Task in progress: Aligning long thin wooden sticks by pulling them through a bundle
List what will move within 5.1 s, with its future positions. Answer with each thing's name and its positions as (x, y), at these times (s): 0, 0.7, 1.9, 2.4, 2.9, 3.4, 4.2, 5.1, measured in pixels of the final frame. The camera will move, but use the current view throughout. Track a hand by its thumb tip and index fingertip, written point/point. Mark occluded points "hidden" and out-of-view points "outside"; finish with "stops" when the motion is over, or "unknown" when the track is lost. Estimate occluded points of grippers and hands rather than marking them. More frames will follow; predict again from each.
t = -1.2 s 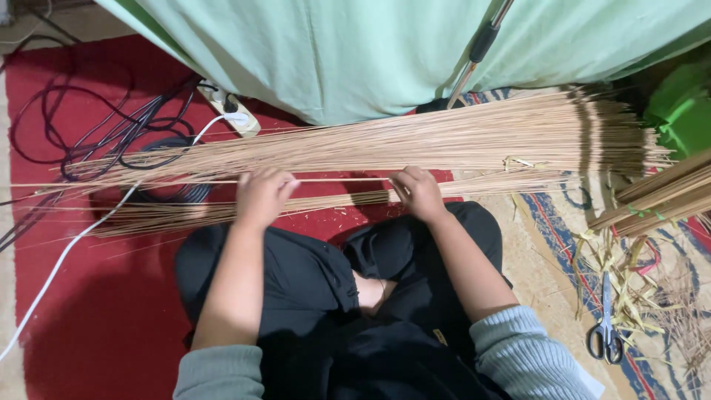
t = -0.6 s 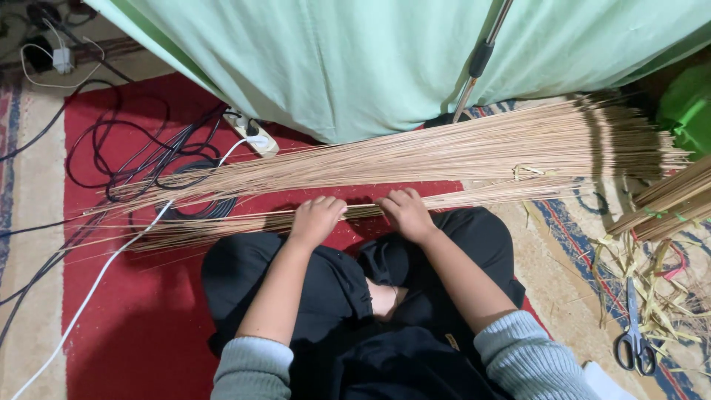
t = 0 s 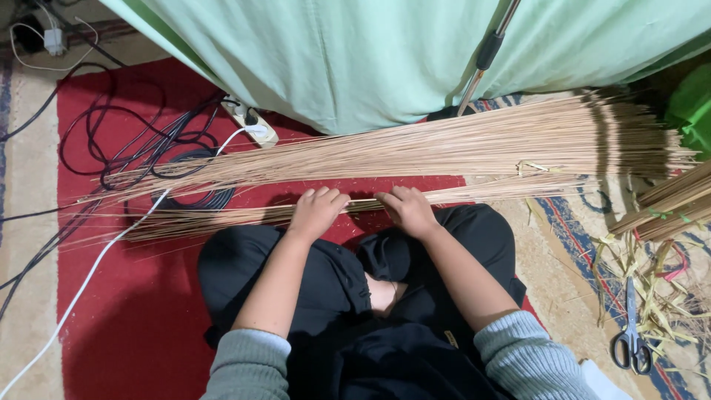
long thin wooden stick: (339, 201) (315, 191) (320, 189) (323, 189) (329, 196) (331, 197) (333, 192) (325, 175)
left hand: (346, 204)/(345, 202) (328, 192)/(322, 194) (331, 190)/(326, 191) (339, 190)/(335, 190) (343, 197)/(339, 198) (349, 198)/(345, 200) (339, 194)/(338, 193) (227, 186)/(233, 190)
right hand: (385, 203)/(379, 197) (398, 190)/(398, 187) (404, 187)/(405, 185) (416, 184)/(409, 180) (396, 197)/(390, 187) (393, 200)/(386, 195) (407, 189)/(399, 185) (463, 167)/(459, 165)

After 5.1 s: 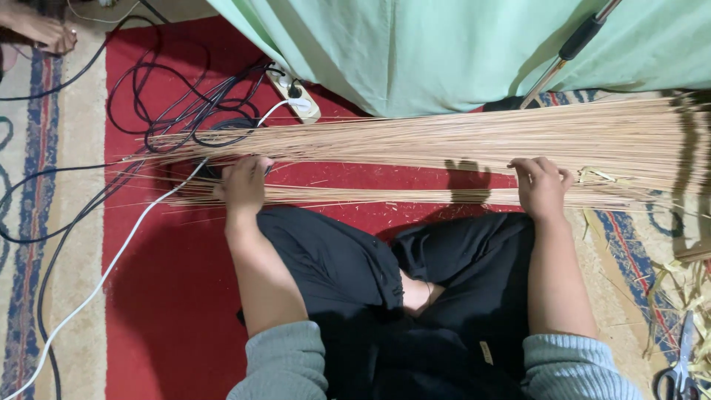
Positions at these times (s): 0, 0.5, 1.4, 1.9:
long thin wooden stick: (367, 160) (368, 172) (373, 188) (378, 188)
left hand: (266, 162)/(271, 166) (208, 168)/(211, 170) (344, 187)/(346, 188) (354, 184)/(355, 186)
right hand: (517, 167)/(513, 164) (494, 175)/(490, 172) (461, 189)/(457, 187) (450, 193)/(449, 187)

